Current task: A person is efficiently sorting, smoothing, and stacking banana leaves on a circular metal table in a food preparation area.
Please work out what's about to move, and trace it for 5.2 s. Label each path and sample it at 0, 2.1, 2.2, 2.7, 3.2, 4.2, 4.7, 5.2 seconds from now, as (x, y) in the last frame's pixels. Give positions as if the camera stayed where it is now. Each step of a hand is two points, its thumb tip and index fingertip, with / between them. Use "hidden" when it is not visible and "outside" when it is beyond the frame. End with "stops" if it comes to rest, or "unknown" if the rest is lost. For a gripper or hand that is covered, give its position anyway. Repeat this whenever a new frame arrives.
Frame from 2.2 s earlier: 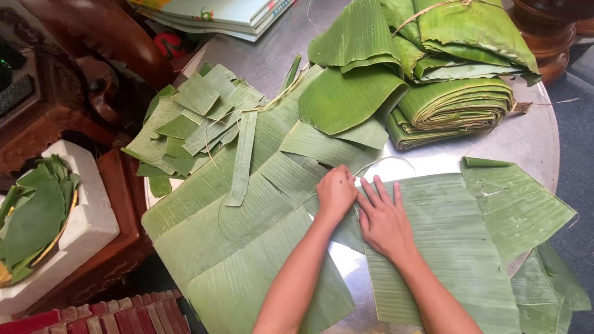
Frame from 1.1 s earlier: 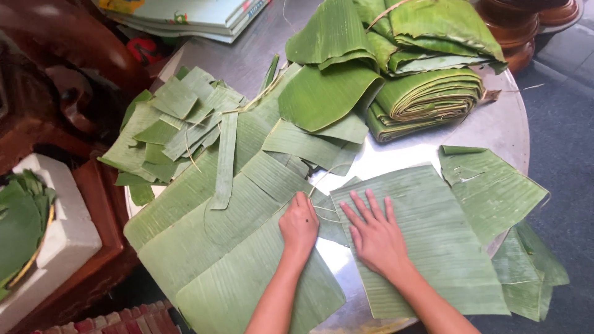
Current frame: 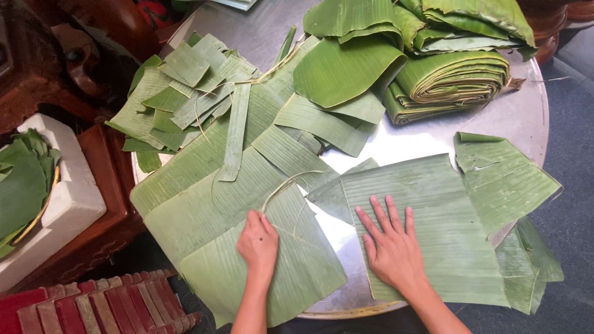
square banana leaf sheet: (265, 260) (265, 260) (261, 266) (234, 290) (253, 236) (265, 239) (259, 255) (262, 257)
quarter-round leaf piece: (342, 193) (342, 193) (342, 193) (342, 193) (342, 193) (342, 193) (404, 196) (427, 169)
thin leaf fiber strand: (283, 184) (295, 169) (295, 169) (295, 169) (367, 230) (382, 229) (391, 217) (427, 227)
left hand: (262, 218)/(260, 223) (249, 294)/(252, 301) (240, 314)/(249, 333) (189, 326)/(174, 319) (314, 251)/(296, 223) (310, 217)/(305, 191) (310, 248)/(308, 220) (297, 235)/(276, 208)
right hand: (364, 236)/(358, 207) (454, 233)/(436, 220) (403, 221)/(382, 209) (313, 215)/(321, 216) (340, 298)/(349, 294) (398, 291)/(392, 275) (439, 238)/(440, 236) (465, 204)/(472, 208)

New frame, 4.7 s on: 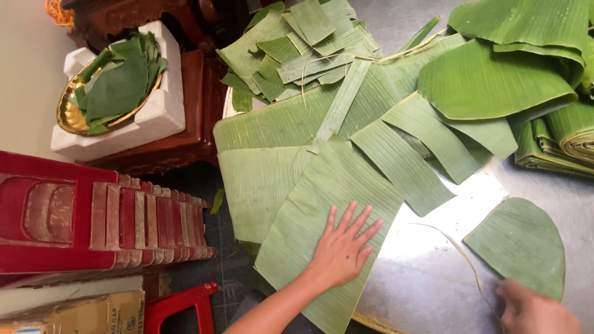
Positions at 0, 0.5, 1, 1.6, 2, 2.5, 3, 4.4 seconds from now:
square banana leaf sheet: (325, 232) (326, 235) (314, 240) (327, 241) (320, 254) (323, 251) (308, 257) (313, 235)
quarter-round leaf piece: (522, 246) (540, 226) stops
oblong leaf offcut: hidden hidden hidden hidden (375, 189) (372, 197) (405, 221) (493, 223)
thin leaf fiber strand: (464, 255) (492, 282) (498, 278) (476, 255) (505, 288) stops
left hand: (372, 248)/(381, 220) (362, 229)/(354, 194) (363, 251)/(373, 218) (376, 234)/(378, 202) (337, 208)/(338, 192) (328, 204)/(329, 183) (329, 202)/(329, 181) (496, 249)/(520, 234)
right hand: (504, 299)/(505, 298) (545, 278)/(552, 286) (584, 275)/outside (465, 273)/(472, 250) (364, 181)/(384, 160) (342, 182)/(342, 172) (412, 177)/(416, 175) outside

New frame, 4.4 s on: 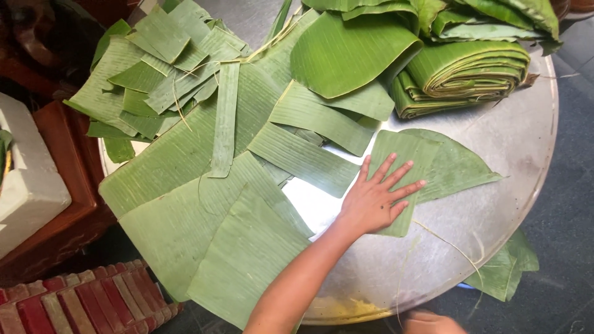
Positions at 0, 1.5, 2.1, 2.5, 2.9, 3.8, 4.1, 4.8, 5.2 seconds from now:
square banana leaf sheet: (249, 264) (280, 271) (470, 258) (531, 261) (530, 269) stops
long banana leaf half: (181, 223) (181, 223) (213, 230) (223, 218) (227, 240) (286, 235) (280, 231) (269, 224) (300, 240)
ragged leaf piece with curled end: hidden hidden hidden hidden hidden hidden hidden (496, 226) (515, 240)
oblong leaf offcut: (397, 181) (229, 93) (197, 106) stops
left hand: (410, 202)/(423, 179) (237, 258)/(234, 265) (275, 273)/(261, 246) (266, 260)/(265, 255) (268, 259)/(268, 260) (296, 265)/(278, 249) unknown
right hand: (419, 306)/(412, 307) (271, 119)/(289, 92) (522, 259)/(538, 267) (559, 295)/(559, 298) (565, 249)/(570, 242) (576, 228)/(570, 225) (452, 250)/(448, 239) (516, 250)/(515, 246) (558, 258)/(539, 245)

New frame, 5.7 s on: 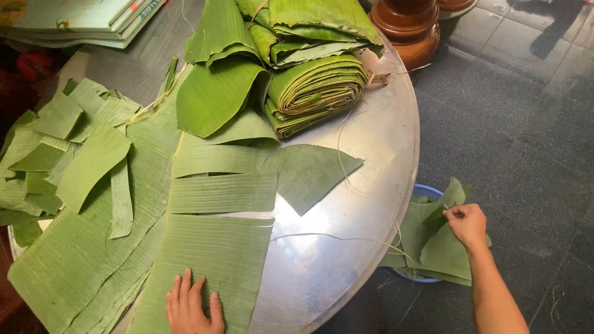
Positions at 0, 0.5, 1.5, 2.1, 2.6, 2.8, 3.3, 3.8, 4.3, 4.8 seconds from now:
long banana leaf half: (209, 269) (217, 268) (197, 302) outside (162, 304) (172, 297) (141, 316) (154, 314) (150, 310) (154, 316)
ragged leaf piece with curled end: (447, 199) (532, 143) (68, 76) (68, 76) (68, 76) (68, 76) hidden hidden hidden hidden
rectangular leaf strip: (223, 193) (223, 193) (225, 200) (265, 274) (317, 238) (288, 233) (288, 233) (288, 233) (288, 233) (295, 183)
split leaf section: (225, 156) (225, 156) (225, 156) (258, 165) (295, 165) (280, 174) (280, 174) (280, 174) (280, 174) (274, 144)
left hand: (215, 293)/(202, 279) (184, 303)/(170, 293) outside outside (160, 257)/(171, 242) (184, 262)/(195, 245) (266, 329)/(248, 280) (280, 326)/(267, 290) outside/(288, 294) (212, 299)/(213, 269)
right hand: (445, 211)/(447, 216) outside (234, 207)/(237, 169) (295, 272)/(298, 266) (368, 220)/(372, 206) (296, 245)/(278, 235) (289, 270)/(270, 266) (298, 284)/(295, 279) (316, 269)/(297, 267) (318, 197)/(304, 186)

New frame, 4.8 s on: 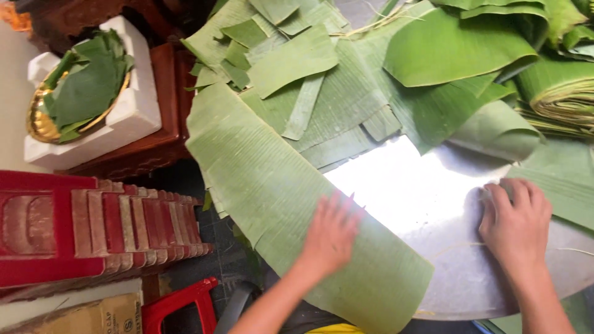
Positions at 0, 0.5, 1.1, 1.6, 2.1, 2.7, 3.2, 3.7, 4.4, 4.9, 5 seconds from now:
long banana leaf half: (302, 213) (314, 212) (383, 213) (400, 214) (395, 208) (397, 216) (425, 234) (416, 235) (406, 231) stops
rectangular leaf strip: (557, 193) (545, 186) (545, 186) hidden hidden hidden hidden hidden hidden hidden hidden
small triangular leaf tip: hidden hidden (198, 141) (198, 141) (198, 141) (198, 141) (242, 195) (226, 209) (236, 192) (237, 188) (246, 182)
left hand: (352, 231)/(363, 208) (331, 188)/(339, 167) (358, 233)/(364, 206) (297, 240)/(285, 233) (327, 250)/(334, 248) (350, 252)/(349, 280) (273, 207)/(282, 195) (287, 231)/(288, 232) (314, 235)/(291, 210) (328, 245)/(308, 211) (327, 245)/(309, 211)
right hand: (495, 205)/(489, 188) (422, 248)/(430, 236) (408, 221)/(415, 192) (383, 251)/(381, 220) (349, 251)/(346, 246) (353, 259)/(352, 255) (426, 290)/(436, 281) (285, 221)/(280, 201) (281, 196)/(295, 192) (280, 188)/(290, 184) (282, 181)/(289, 179)

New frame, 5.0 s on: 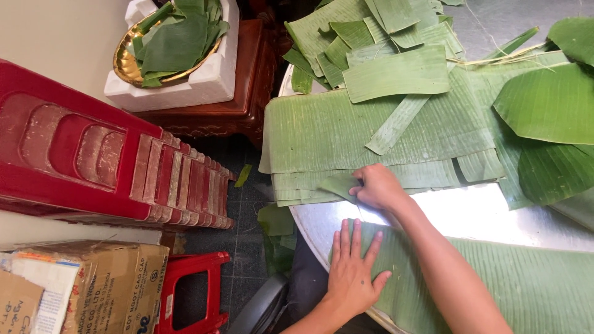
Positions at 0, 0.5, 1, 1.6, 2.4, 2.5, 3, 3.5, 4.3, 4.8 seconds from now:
long banana leaf half: (492, 288) (505, 288) (508, 291) (536, 306) (571, 316) (574, 318) outside outside (588, 329) outside
small triangular leaf tip: (338, 186) (340, 181) (358, 168) (377, 161) stops
left hand: (390, 271)/(380, 231) (425, 297)/(434, 265) (428, 297)/(437, 263) (387, 209)/(383, 210) (426, 225)/(424, 230) (420, 213)/(420, 218) (486, 256)/(486, 253) (482, 211)/(485, 217) (550, 247)/(553, 234) (549, 218)/(545, 211)
right hand: (352, 191)/(360, 191) (356, 188)/(369, 185) (367, 186)/(381, 180) (417, 277)/(460, 255) (452, 276)/(503, 260) (451, 277)/(502, 262) (503, 277)/(557, 271) (501, 277)/(560, 271) (545, 276)/(581, 269) (557, 269)/outside

